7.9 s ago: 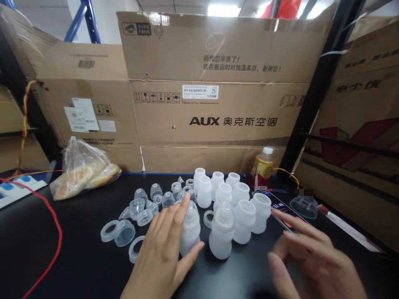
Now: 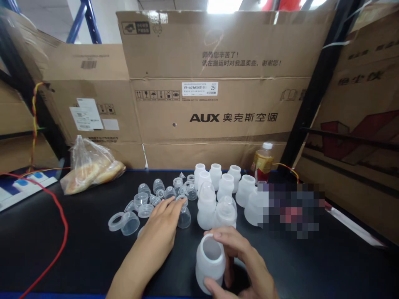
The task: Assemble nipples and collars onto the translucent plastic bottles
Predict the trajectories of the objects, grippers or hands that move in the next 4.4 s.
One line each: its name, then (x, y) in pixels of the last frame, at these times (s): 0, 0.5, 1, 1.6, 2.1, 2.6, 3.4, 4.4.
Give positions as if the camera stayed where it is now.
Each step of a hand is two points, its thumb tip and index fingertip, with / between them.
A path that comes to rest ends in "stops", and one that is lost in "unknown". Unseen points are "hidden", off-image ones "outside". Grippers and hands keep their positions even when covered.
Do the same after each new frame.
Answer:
clear screw collar: hidden (175, 210) (172, 211) (186, 223) (214, 237) (212, 242) hidden (213, 245)
left hand: (161, 225)/(184, 202) (172, 214)/(182, 200) (172, 214)/(180, 206) (184, 219)/(195, 216) (211, 247)/(228, 234) (221, 247)/(223, 247) unknown
right hand: (205, 286)/(212, 242) (206, 277)/(213, 241) (208, 276)/(212, 237) (206, 273)/(213, 234) (208, 270)/(215, 229) (209, 278)/(212, 233) (200, 280)/(210, 238) (207, 280)/(219, 235)

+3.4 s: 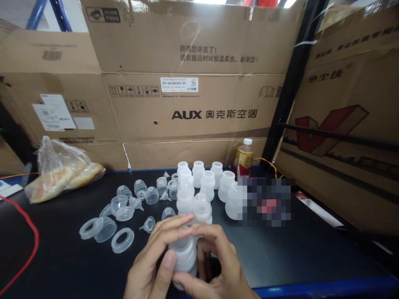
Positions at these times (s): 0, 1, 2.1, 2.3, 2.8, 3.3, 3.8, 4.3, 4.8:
clear silicone nipple: (148, 224) (148, 224) (148, 224) (148, 224) (148, 224) (148, 224) (146, 225) (175, 243) (171, 243)
right hand: (171, 283)/(185, 239) (181, 281)/(194, 235) (176, 288)/(196, 245) (178, 288)/(196, 244) (173, 280)/(192, 247) (174, 283)/(192, 243) (175, 286)/(190, 242) stops

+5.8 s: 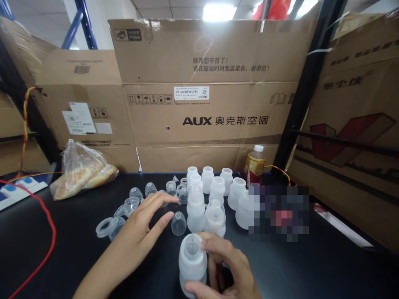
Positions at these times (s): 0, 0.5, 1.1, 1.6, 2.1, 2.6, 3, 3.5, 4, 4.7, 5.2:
translucent plastic bottle: (193, 271) (193, 268) (192, 269) (191, 271) (192, 271) (192, 271) (193, 271) (193, 270) (191, 267) (192, 261) (175, 257)
clear screw collar: (193, 251) (193, 250) (193, 250) (193, 251) (193, 253) (193, 253) (194, 254) (194, 255) (193, 253) (194, 248) (173, 237)
clear silicone nipple: (193, 245) (192, 243) (194, 242) (193, 244) (193, 245) (192, 244) (193, 245) (193, 246) (194, 243) (194, 245) (172, 233)
clear dome cap: (179, 223) (178, 217) (195, 236) (195, 239) (193, 241) (191, 239) (192, 238) (193, 242) (194, 240) (194, 241) (172, 231)
left hand: (172, 213)/(178, 206) (177, 221)/(180, 213) (197, 248)/(198, 222) (195, 252)/(193, 221) (195, 255)/(195, 225) (193, 250)/(194, 222) (195, 250)/(200, 224) (199, 246)/(199, 224) (195, 245)/(200, 227) (192, 247)/(200, 229) (173, 245)/(167, 208)
right hand: (187, 287)/(198, 250) (184, 295)/(195, 255) (188, 286)/(196, 252) (190, 281)/(205, 256) (191, 281)/(208, 255) (189, 278)/(207, 253) (193, 286)/(207, 251) (195, 282)/(200, 239) (199, 273)/(197, 232) (188, 283)/(198, 241) (188, 273)/(188, 234)

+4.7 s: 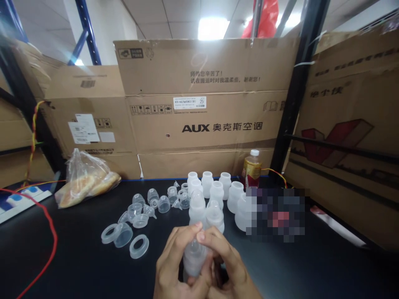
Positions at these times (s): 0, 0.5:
translucent plastic bottle: (194, 261) (178, 258)
clear screw collar: (195, 249) (176, 239)
clear silicone nipple: (195, 243) (176, 231)
clear dome cap: (195, 240) (176, 229)
left hand: (193, 248)/(200, 231) (176, 247)/(169, 212)
right hand: (190, 283)/(198, 242) (191, 274)/(190, 236)

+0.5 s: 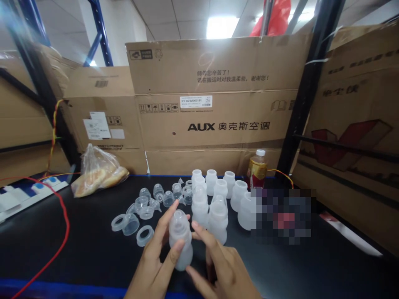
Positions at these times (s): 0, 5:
translucent plastic bottle: (181, 248) (189, 221)
clear screw collar: (180, 231) (188, 209)
clear silicone nipple: (180, 223) (188, 203)
clear dome cap: (180, 222) (187, 202)

